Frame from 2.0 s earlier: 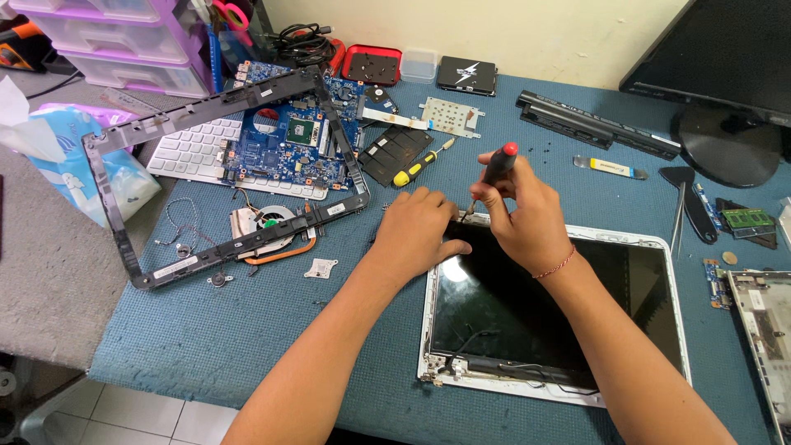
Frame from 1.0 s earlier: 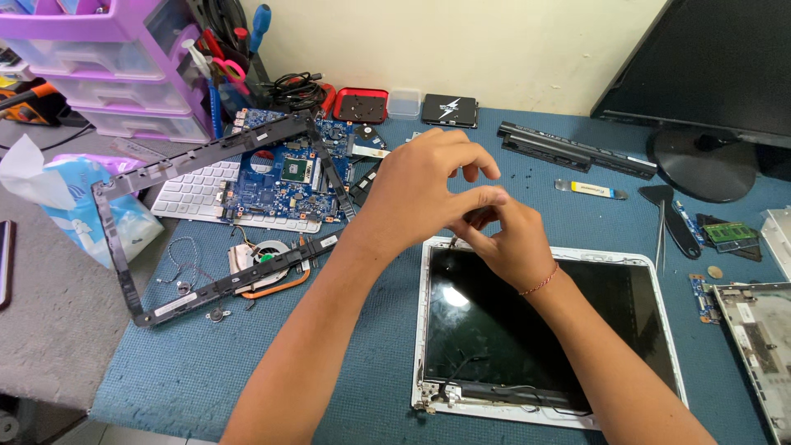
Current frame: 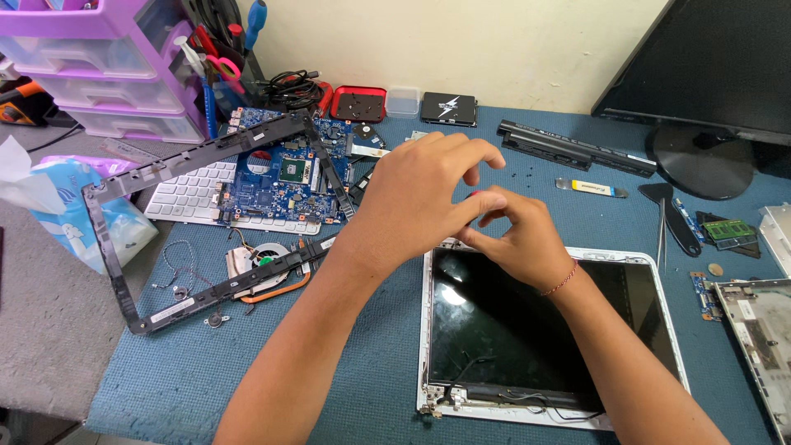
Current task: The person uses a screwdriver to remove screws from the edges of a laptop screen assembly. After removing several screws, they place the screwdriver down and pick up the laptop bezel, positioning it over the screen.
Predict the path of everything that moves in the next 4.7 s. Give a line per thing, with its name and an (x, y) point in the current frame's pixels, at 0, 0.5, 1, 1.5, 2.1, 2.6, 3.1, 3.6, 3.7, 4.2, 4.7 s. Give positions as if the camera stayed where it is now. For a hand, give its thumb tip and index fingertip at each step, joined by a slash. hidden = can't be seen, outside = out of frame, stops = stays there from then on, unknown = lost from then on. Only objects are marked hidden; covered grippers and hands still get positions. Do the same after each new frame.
left hand: (498, 199)/(495, 168) (486, 192)/(498, 166) (496, 203)/(494, 168) (485, 195)/(492, 182) (500, 206)/(496, 187) (498, 204)/(513, 191) (492, 202)/(491, 178) (480, 198)/(486, 193) (493, 212)/(497, 181) (490, 202)/(485, 191) (489, 208)/(506, 166)
right hand: (457, 228)/(473, 220) (463, 230)/(464, 210) (463, 228)/(481, 219) (466, 222)/(468, 207) (456, 226)/(480, 210) (465, 229)/(476, 213) (456, 228)/(469, 204) (458, 225)/(473, 209) (453, 232)/(470, 215) (465, 235)/(464, 202) (464, 221)/(468, 220)

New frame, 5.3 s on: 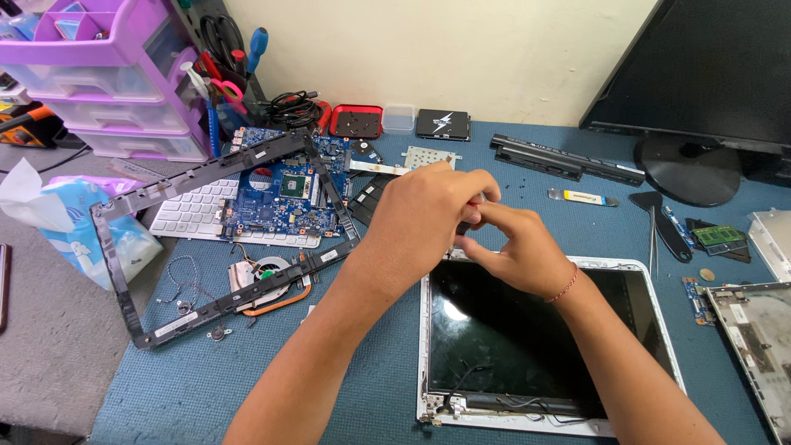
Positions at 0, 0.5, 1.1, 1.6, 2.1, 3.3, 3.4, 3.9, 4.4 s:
red and black screwdriver: (465, 222) (464, 220) (478, 211) (597, 160) (604, 160) (635, 143) (633, 143) (632, 151) (633, 152)
left hand: (481, 215)/(482, 208) (478, 214)/(478, 193) (484, 196)/(485, 175) (483, 200)/(488, 177) (486, 182)/(491, 171) (486, 168)/(489, 144) (486, 169)/(490, 143) stops
right hand: (462, 242)/(464, 227) (451, 238)/(474, 227) (465, 229)/(466, 215) (571, 180)/(595, 130) (577, 177)/(604, 130) (632, 157)/(658, 118) (631, 157)/(655, 120) (624, 167)/(655, 125) (621, 165)/(653, 128)

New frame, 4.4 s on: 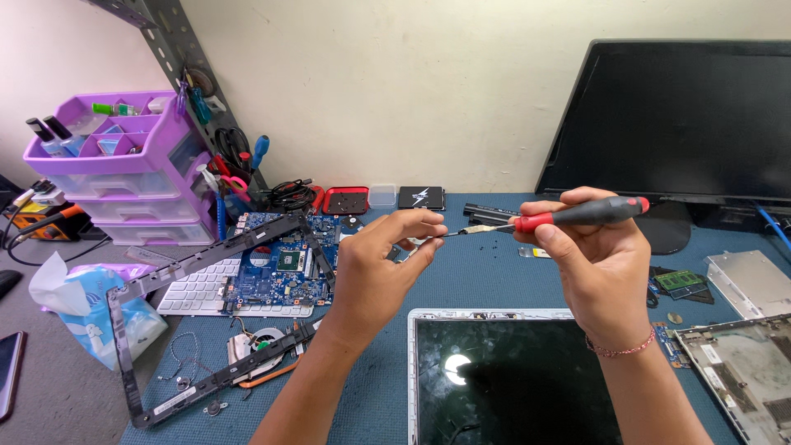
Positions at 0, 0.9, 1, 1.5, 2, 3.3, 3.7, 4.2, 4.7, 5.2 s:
red and black screwdriver: (551, 219) (556, 218) (556, 219) (595, 211) (663, 237) (638, 286) (638, 285) (637, 287) (629, 287) (639, 285)
left hand: (440, 244)/(440, 222) (440, 241)/(439, 217) (441, 240)/(440, 219) (459, 258)/(455, 213) (499, 312)/(501, 291) (524, 351)/(519, 323) stops
right hand: (544, 230)/(562, 200) (551, 230)/(570, 203) (550, 229)/(568, 202) (587, 219)/(605, 192) (657, 237)/(665, 219) (631, 285)/(645, 265) (629, 286)/(643, 265) (629, 287)/(642, 265) (622, 289)/(634, 270) (632, 286)/(647, 266)

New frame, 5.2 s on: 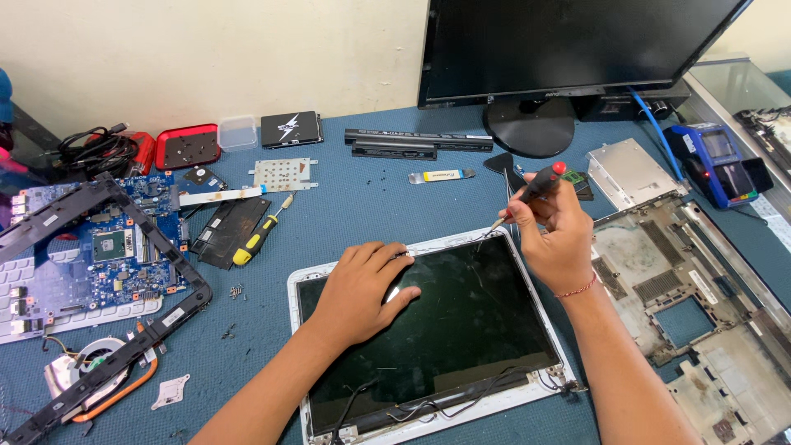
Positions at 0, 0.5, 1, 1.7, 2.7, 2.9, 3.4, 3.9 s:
red and black screwdriver: (523, 199) (518, 200) (512, 208) (509, 205) (523, 200) (524, 194) (518, 187) (513, 186)
left hand: (416, 290)/(410, 261) (416, 290)/(410, 262) (416, 289)/(410, 261) (416, 289)/(410, 262) (560, 195)/(561, 183) (555, 197)/(552, 175) (535, 184)/(541, 165) (531, 182)/(535, 161)
right hand: (516, 201)/(529, 177) (512, 202)/(525, 176) (507, 207)/(516, 182) (499, 214)/(502, 196) (505, 205)/(511, 206) (503, 208)/(510, 205) (497, 208)/(503, 198) (489, 210)/(505, 203)

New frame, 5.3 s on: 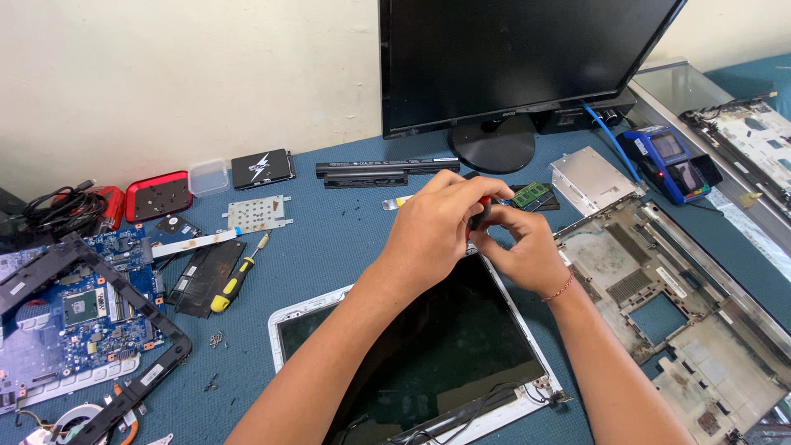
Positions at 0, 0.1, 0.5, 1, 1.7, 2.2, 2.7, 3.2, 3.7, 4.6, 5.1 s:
red and black screwdriver: (478, 216) (478, 214) (481, 210) (477, 212) (479, 220) (483, 214) (480, 220) (488, 222) (486, 222) (514, 206) (535, 202)
left hand: (481, 209)/(505, 197) (487, 202)/(506, 183) (494, 211)/(497, 181) (483, 194)/(492, 180) (484, 208)/(501, 200) (503, 219)/(504, 186) (483, 206)/(502, 194) (508, 221)/(498, 195) (498, 211)/(500, 189) (473, 199)/(484, 185) (468, 219)/(468, 207)
right hand: (474, 235)/(472, 226) (466, 236)/(474, 230) (464, 241)/(474, 224) (465, 234)/(469, 226) (468, 235)/(471, 226) (465, 232)/(482, 233) (465, 239)/(472, 231) (467, 240)/(486, 228) (465, 240)/(484, 233) (508, 206)/(508, 193) (530, 204)/(542, 195)

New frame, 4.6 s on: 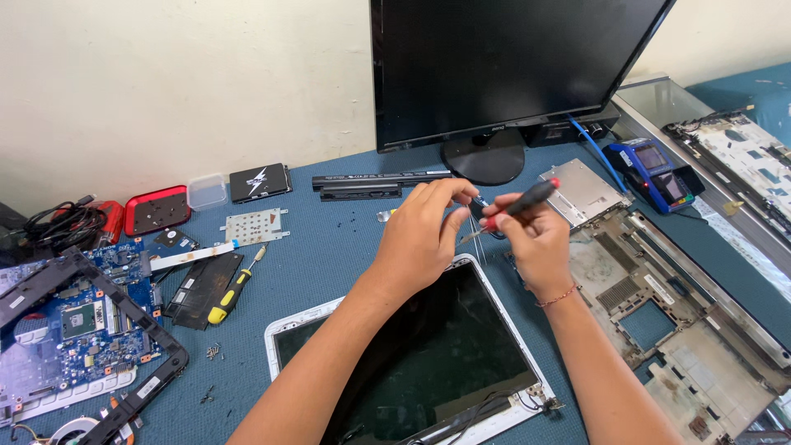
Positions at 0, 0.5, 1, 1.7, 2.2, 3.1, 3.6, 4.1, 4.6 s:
red and black screwdriver: (504, 215) (524, 211) (521, 213) (523, 212) (516, 217) (535, 213) (534, 214) (532, 215) (544, 212)
left hand: (464, 208)/(473, 195) (459, 228)/(460, 217) (459, 219)/(461, 216) (463, 220)/(459, 219) (466, 222)/(458, 226) (451, 207)/(449, 207) (445, 205)/(449, 206) (458, 211)/(460, 211) (445, 201)/(447, 199)
right hand: (498, 216)/(498, 202) (520, 213)/(531, 205) (514, 215)/(523, 207) (513, 215)/(524, 205) (504, 219)/(518, 210) (531, 212)/(549, 207) (529, 215)/(547, 211) (523, 215)/(540, 211) (538, 211)/(553, 208)

